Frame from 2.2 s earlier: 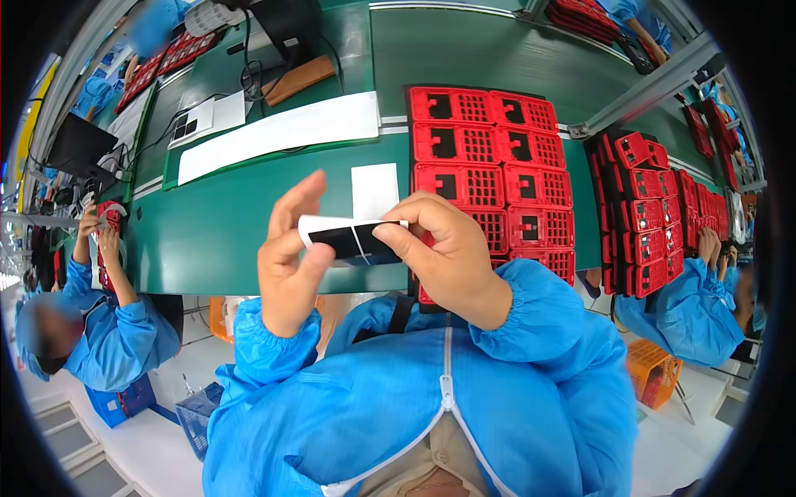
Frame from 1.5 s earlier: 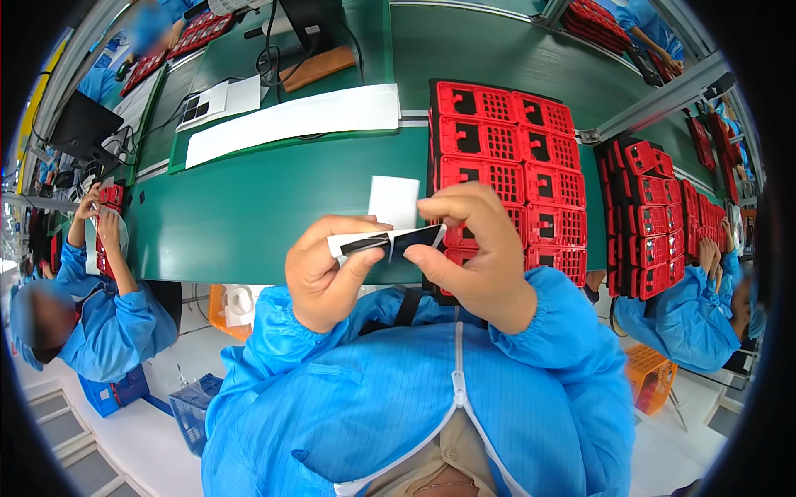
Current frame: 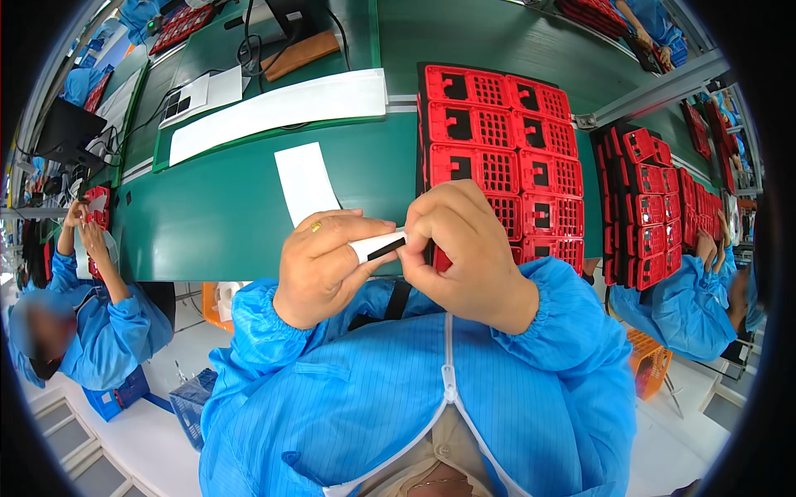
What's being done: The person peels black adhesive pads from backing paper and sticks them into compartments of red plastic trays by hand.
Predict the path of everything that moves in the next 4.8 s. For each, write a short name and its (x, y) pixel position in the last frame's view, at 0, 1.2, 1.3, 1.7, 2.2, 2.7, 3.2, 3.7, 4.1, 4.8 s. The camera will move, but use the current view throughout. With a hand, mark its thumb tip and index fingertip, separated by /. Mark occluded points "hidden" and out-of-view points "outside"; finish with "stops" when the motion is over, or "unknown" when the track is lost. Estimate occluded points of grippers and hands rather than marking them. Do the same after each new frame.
white backing strip with black pads: (377, 248) (383, 245) (387, 242) (399, 245) (417, 243) (417, 244) (417, 244) (417, 245) (416, 245) (401, 231)
black adhesive pad: hidden (414, 207) (411, 202) (472, 157) (471, 164) (462, 165) stops
black adhesive pad: (386, 248) (366, 205) (360, 202) (390, 209) (429, 207) stops
left hand: (389, 256)/(389, 240) (365, 232)/(377, 222) (369, 229)/(376, 214) (383, 224)/(396, 222) (420, 223)/(429, 220) (421, 223)/(429, 222) (420, 224)/(428, 222) (424, 224)/(431, 221) (424, 222)/(431, 219) (399, 166)/(421, 190)
right hand: (414, 248)/(421, 240) (410, 224)/(418, 230) (423, 210)/(425, 212) (487, 167)/(487, 158) (479, 165)/(488, 154) (470, 166)/(479, 156) (477, 165)/(477, 157) (500, 166)/(491, 154) (486, 174)/(474, 163) (433, 221)/(443, 209)

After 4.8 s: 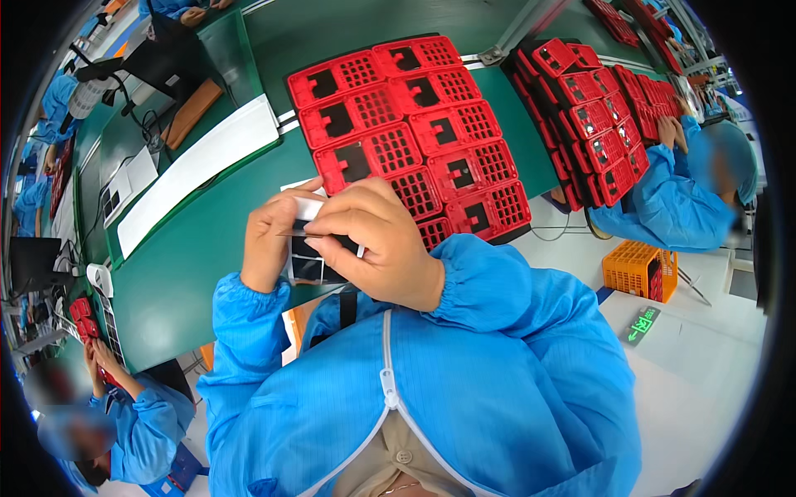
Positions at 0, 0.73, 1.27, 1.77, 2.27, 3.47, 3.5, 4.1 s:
white backing strip with black pads: (311, 252) (327, 249) (328, 248) (329, 246) (328, 246) (293, 282) stops
black adhesive pad: (302, 232) (447, 125) (441, 127) stops
black adhesive pad: hidden (343, 249) (344, 248) (345, 248) (344, 247) (304, 260) stops
black adhesive pad: hidden (313, 245) (314, 244) (315, 244) (314, 243) (264, 286) (264, 286) (269, 292)
left hand: (281, 195)/(319, 203) (315, 205)/(329, 212) (316, 205)/(328, 212) (318, 205)/(330, 210) (315, 204)/(328, 210) (280, 285)/(281, 259) (282, 286)/(282, 260) (286, 282)/(289, 269)
right hand: (320, 238)/(322, 224) (455, 121)/(458, 113) (449, 122)/(449, 114) (453, 123)/(453, 119) (460, 132)/(452, 122) (308, 275)/(314, 257) (310, 273)/(313, 253) (313, 273)/(320, 261)

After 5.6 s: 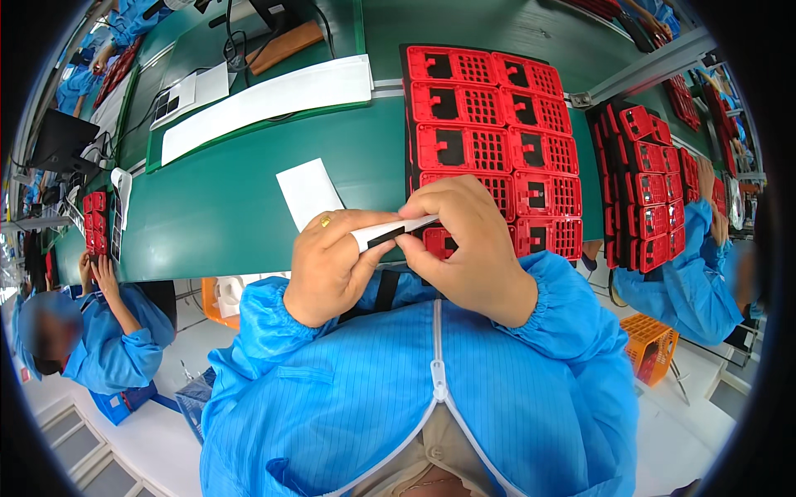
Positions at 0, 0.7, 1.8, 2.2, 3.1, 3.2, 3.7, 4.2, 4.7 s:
white backing strip with black pads: (386, 232) (372, 254) (377, 256) (404, 267) (405, 267) (405, 267) (405, 267) (406, 267) (405, 259)
black adhesive pad: hidden (396, 226) (474, 219) (462, 193) (451, 193) stops
black adhesive pad: (386, 236) (348, 231) (345, 218) (410, 235) (411, 236) (411, 236) (411, 237) (411, 236) (409, 224)
left hand: (390, 247)/(392, 231) (358, 234)/(358, 232) (335, 234)/(367, 230) (394, 242)/(413, 248) unknown
right hand: (413, 239)/(420, 230) (403, 242)/(411, 229) (476, 231)/(485, 216) (474, 198)/(479, 183) (462, 193)/(468, 186) (463, 194)/(470, 183) (467, 204)/(472, 186) (464, 216)/(472, 189) (465, 222)/(467, 201)

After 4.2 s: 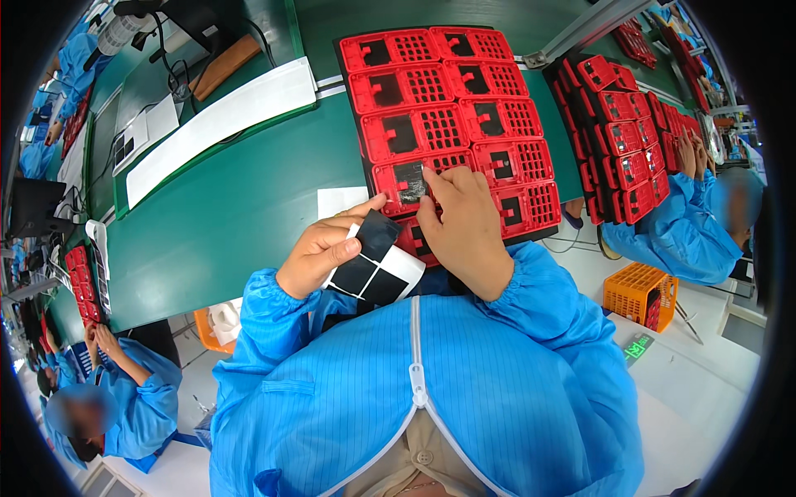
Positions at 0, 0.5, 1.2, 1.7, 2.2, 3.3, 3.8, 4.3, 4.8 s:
white backing strip with black pads: (376, 267) (373, 259) (387, 244) (377, 244) (378, 241) (378, 246) (373, 252) (357, 254) (359, 255)
black adhesive pad: (377, 234) (372, 222) (522, 165) (501, 161) stops
black adhesive pad: hidden hidden (406, 251) (395, 250) (396, 249) (395, 252) (389, 251) (372, 253) (374, 253)
left hand: (360, 246)/(382, 245) (355, 237)/(381, 233) (361, 209)/(380, 214) (367, 221)/(371, 211) (367, 220)/(373, 210) (368, 224)/(374, 212) (358, 227)/(362, 216) (336, 236)/(340, 228) (337, 235)/(341, 227)
right hand: (428, 202)/(431, 172) (431, 208)/(429, 186) (524, 170)/(528, 159) (511, 159)/(514, 149) (508, 159)/(510, 148) (515, 178)/(512, 165) (616, 76)/(629, 56) unknown

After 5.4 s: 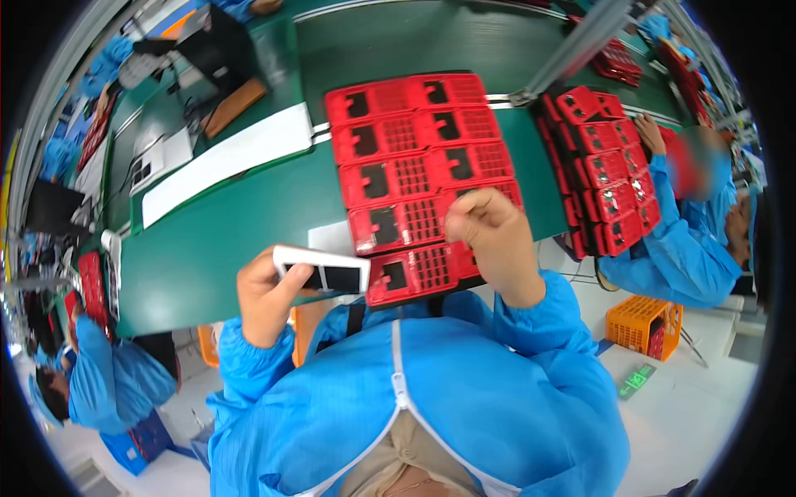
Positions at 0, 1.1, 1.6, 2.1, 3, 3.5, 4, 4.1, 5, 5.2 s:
white backing strip with black pads: (323, 271) (302, 292) (304, 291) (296, 289) (307, 308) (310, 321) (305, 318) stops
black adhesive pad: (342, 278) (324, 285) (324, 290) (319, 305) (337, 327) hidden hidden hidden hidden hidden
left hand: (304, 266)/(310, 257) (312, 294)/(310, 277) (310, 294)/(309, 279) (310, 309)/(304, 286) (322, 334)/(308, 299) (325, 333)/(314, 320) (321, 318)/(307, 313) (320, 316)/(307, 311) stops
right hand: (462, 209)/(463, 220) (349, 285)/(340, 260) (353, 281)/(345, 279) (346, 279)/(345, 300) (334, 294)/(336, 302) (336, 329)/(314, 307) (333, 322)/(322, 311) (333, 318)/(324, 307) (334, 316)/(331, 301) (332, 320)/(330, 303)

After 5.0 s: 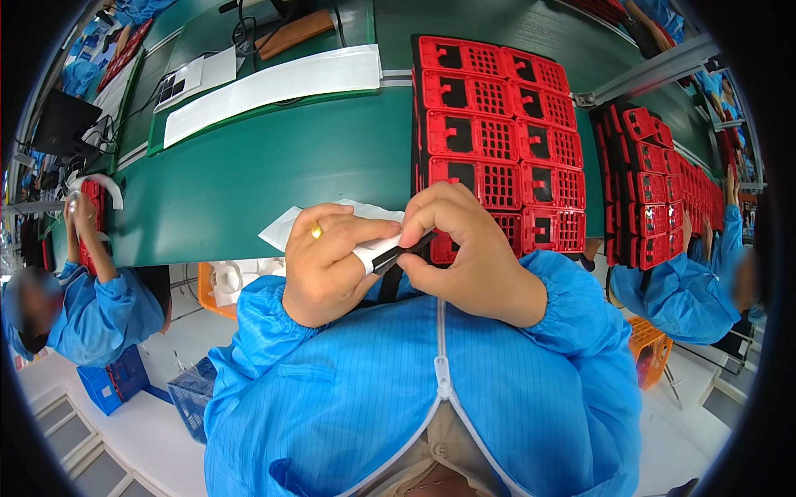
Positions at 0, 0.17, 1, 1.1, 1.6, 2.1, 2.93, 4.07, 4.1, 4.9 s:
white backing strip with black pads: (379, 253) (380, 252) (384, 251) (380, 248) (389, 237) (394, 229) (398, 254) (410, 264) stops
black adhesive pad: hidden hidden hidden hidden (408, 207) (421, 202) (503, 209) (459, 234) stops
left hand: (385, 257)/(379, 250) (387, 257)/(383, 247) (389, 256)/(386, 246) (393, 257)/(391, 244) (375, 236)/(377, 212) (356, 218)/(366, 211) (375, 235)/(391, 240) (401, 255)/(415, 258) unknown
right hand: (411, 262)/(417, 243) (408, 266)/(416, 245) (411, 265)/(413, 246) (410, 265)/(408, 240) (411, 225)/(419, 237) (441, 226)/(444, 215) (512, 218)/(517, 192) (470, 237)/(474, 221) (470, 237)/(474, 221) (496, 234)/(488, 226)

